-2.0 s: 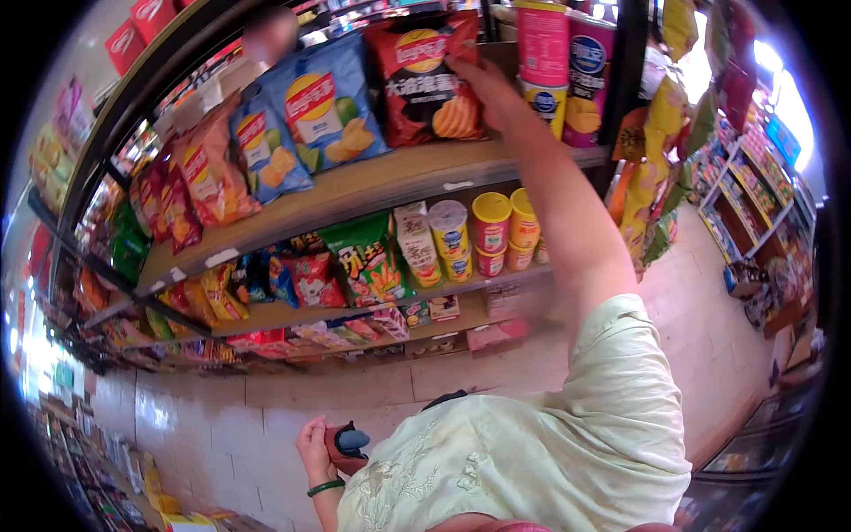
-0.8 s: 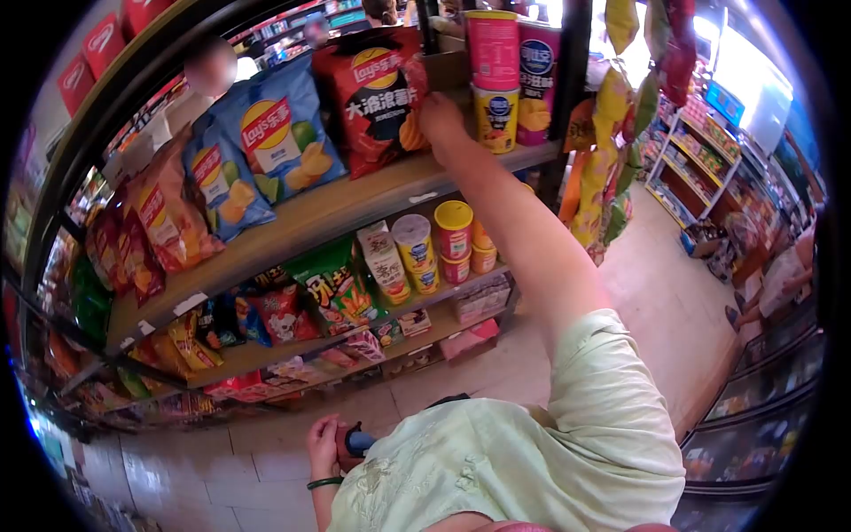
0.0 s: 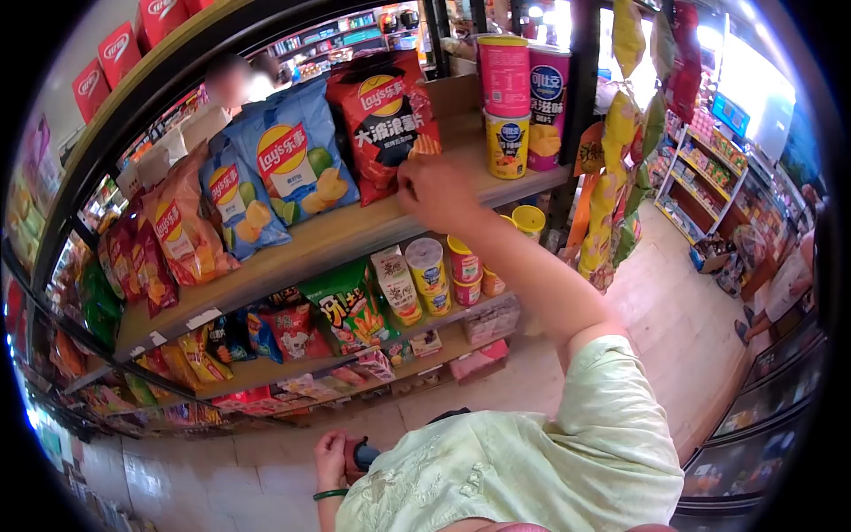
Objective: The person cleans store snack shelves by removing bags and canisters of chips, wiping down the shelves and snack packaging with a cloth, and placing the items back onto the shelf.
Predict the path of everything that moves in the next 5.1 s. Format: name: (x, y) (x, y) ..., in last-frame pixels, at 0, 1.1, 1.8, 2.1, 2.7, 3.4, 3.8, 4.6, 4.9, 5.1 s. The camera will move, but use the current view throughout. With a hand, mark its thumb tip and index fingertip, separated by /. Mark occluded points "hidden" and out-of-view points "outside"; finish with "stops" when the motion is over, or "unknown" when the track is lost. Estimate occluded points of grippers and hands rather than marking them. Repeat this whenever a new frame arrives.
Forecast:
orange and gray cloth: (360, 458) (395, 435) (580, 394) (603, 388) (555, 402) (549, 380) (571, 357) (534, 370) (553, 365) (580, 359)
left hand: (341, 434)/(344, 431) (385, 404)/(390, 398) (562, 392)/(573, 368) (597, 403)/(601, 370) (562, 378)/(562, 371) (527, 368)/(527, 360) (537, 350)/(557, 357) (503, 343)/(522, 340) (527, 338)/(538, 336) (564, 344)/(569, 339)
right hand: (408, 186)/(412, 181) (460, 427)/(460, 418) (582, 389)/(578, 379) (605, 391)/(609, 373) (575, 405)/(579, 393) (566, 380)/(564, 374) (572, 387)/(563, 379) (632, 369)/(632, 378) (632, 357)/(630, 359) (649, 343)/(649, 338)

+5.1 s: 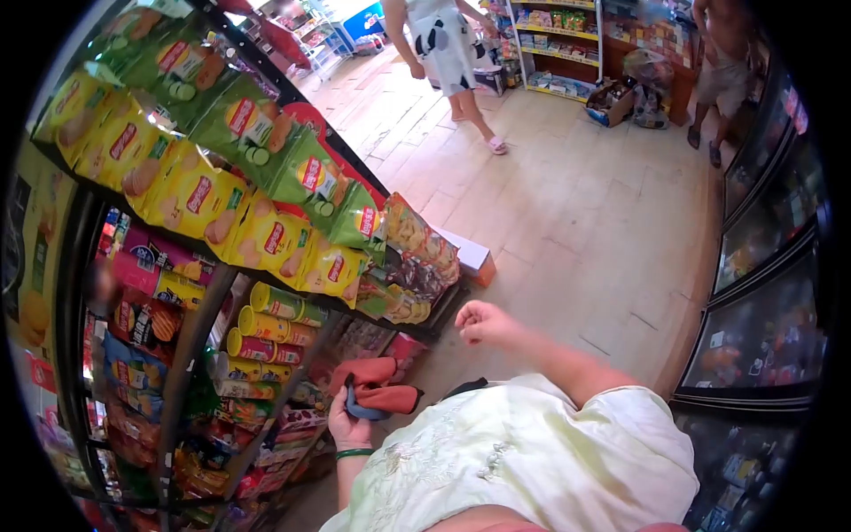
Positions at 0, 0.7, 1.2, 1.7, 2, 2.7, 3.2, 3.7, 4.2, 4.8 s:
orange and gray cloth: (372, 388) (329, 408) (286, 439) (274, 439) (277, 455) (282, 455) (280, 459) (283, 466) (288, 461) (288, 481)
stacked pink and yellow chip canisters: (157, 283) (157, 283) (157, 283) (157, 283) (157, 283) (156, 284) (157, 279) (154, 287) (144, 306) (135, 375)
left hand: (337, 389)/(348, 377) (290, 421)/(294, 404) (257, 440)/(261, 426) (251, 444)/(253, 433) (252, 462)/(255, 449) (259, 460)/(262, 447) (259, 462)/(263, 451) (260, 469)/(264, 457) (268, 464)/(271, 454) (271, 485)/(275, 475)
right hand: (459, 333)/(459, 325) (464, 307)/(456, 305) (351, 350)/(348, 348) (305, 357)/(305, 354) (219, 332)/(217, 317) (181, 310)/(173, 285) (176, 308)/(171, 275) (170, 313)/(166, 284) (160, 333)/(156, 305) (152, 396)/(144, 371)

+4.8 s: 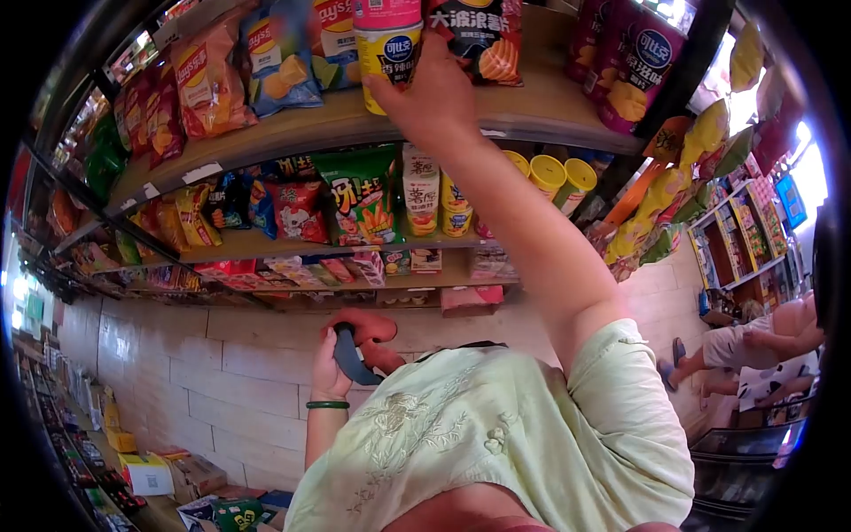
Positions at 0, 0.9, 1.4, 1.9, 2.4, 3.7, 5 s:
orange and gray cloth: (362, 343) (355, 350) (424, 309) (461, 318) (469, 331) (501, 174) (532, 78)
stacked pink and yellow chip canisters: (388, 33) (357, 27) stops
left hand: (329, 330)/(345, 321) (324, 322)/(343, 317) (393, 278)/(415, 279) (430, 285)/(446, 279) (439, 308)/(456, 304) (470, 166)/(483, 119) (549, 54)/(545, 50)
right hand: (376, 83)/(420, 50) (383, 106)/(424, 56) (575, 320)/(575, 311) (609, 325)/(610, 317) (607, 327)/(604, 319) (588, 283)/(588, 271) (597, 290)/(593, 280)

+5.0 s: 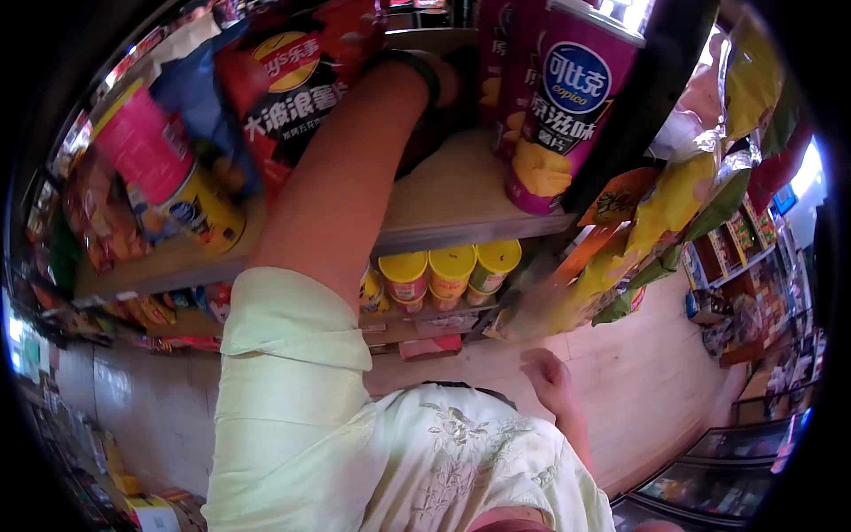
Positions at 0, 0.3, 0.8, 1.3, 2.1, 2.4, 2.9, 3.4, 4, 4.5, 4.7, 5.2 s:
orange and gray cloth: (432, 130) (434, 127) (416, 126) (443, 106) (415, 165) (438, 180) (421, 211) (393, 162) (464, 198) (301, 377) (231, 420) (271, 423)
left hand: (450, 94)/(450, 87) (466, 89)/(473, 83) (454, 82)/(455, 82) (497, 82)/(495, 85) (450, 113)/(449, 110) (452, 167)/(453, 163) (401, 213)/(436, 220) (421, 98)/(433, 93) (457, 181)/(476, 188) (216, 355)/(292, 314) (196, 406)/(220, 383) (259, 409)/(267, 400)
right hand: (532, 370)/(527, 359) (522, 369)/(518, 357) (526, 370)/(523, 359) (521, 377)/(519, 366) (513, 362)/(512, 351) (501, 368)/(499, 357) (488, 379)/(485, 367) (497, 378)/(494, 366) (510, 380)/(505, 370) (510, 385)/(506, 371) (495, 381)/(490, 366) (534, 6)/outside

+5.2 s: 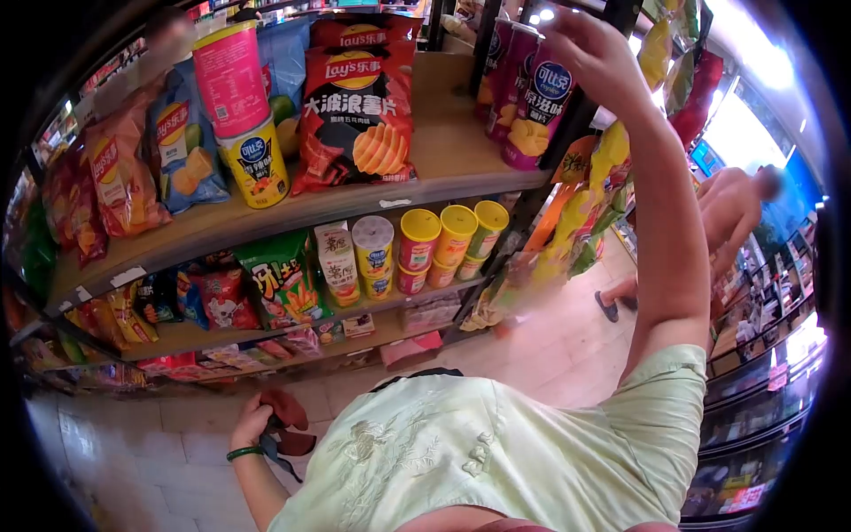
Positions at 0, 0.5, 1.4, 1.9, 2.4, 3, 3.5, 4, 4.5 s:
orange and gray cloth: (286, 426) (303, 452) (305, 440) (305, 447) (303, 443) (299, 451) (297, 432) (297, 436) (290, 426)
purple Copico chip canister: (495, 66) (495, 66) (487, 74) (464, 50) (443, 62) (441, 68) (445, 60) (432, 45) (431, 68)
left hand: (270, 412)/(278, 401) (289, 442)/(295, 433) (296, 430)/(300, 422) (294, 436)/(298, 428) (291, 429)/(294, 423) (292, 443)/(298, 439) (288, 427)/(295, 419) (289, 430)/(296, 424) (287, 423)/(296, 417)
right hand: (544, 42)/(546, 16) (494, 9)/(508, 4) (482, 15)/(501, 9) outside (425, 10)/outside (431, 22)/outside (425, 91)/(440, 59) (411, 78)/(439, 66) (454, 100)/(462, 81)

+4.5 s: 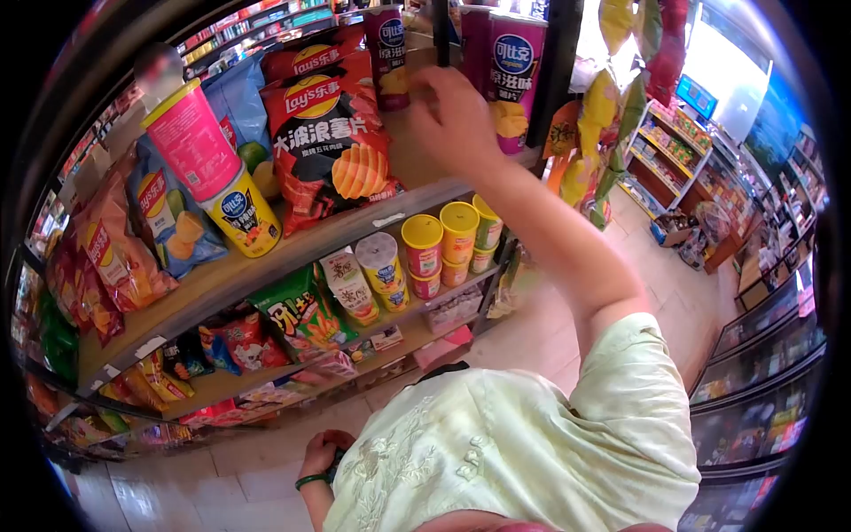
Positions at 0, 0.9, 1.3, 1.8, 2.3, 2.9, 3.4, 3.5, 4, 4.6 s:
orange and gray cloth: (338, 450) (361, 468) (376, 455) (401, 357) (554, 234) (569, 259) (500, 237) (557, 257) (458, 293) (596, 260)
purple Copico chip canister: (512, 82) (490, 74) (500, 88) (563, 188) (541, 223) (550, 323) (536, 293) (530, 293) (593, 260) (547, 292)
left hand: (335, 447)/(342, 440) (358, 466)/(358, 456) (368, 455)/(364, 444) (342, 371)/(333, 330) (540, 176)/(526, 120) (541, 222)/(558, 188) (474, 128)/(467, 122) (563, 204)/(557, 189) (457, 266)/(450, 250) (595, 269)/(597, 243)
right hand: (420, 103)/(424, 81) (477, 121)/(529, 93) (494, 131)/(521, 102) (575, 244)/(539, 203) (560, 277)/(532, 230) (545, 345)/(508, 296) (566, 339)/(528, 292) (560, 339)/(528, 290) (609, 324)/(571, 262) (567, 337)/(541, 284)

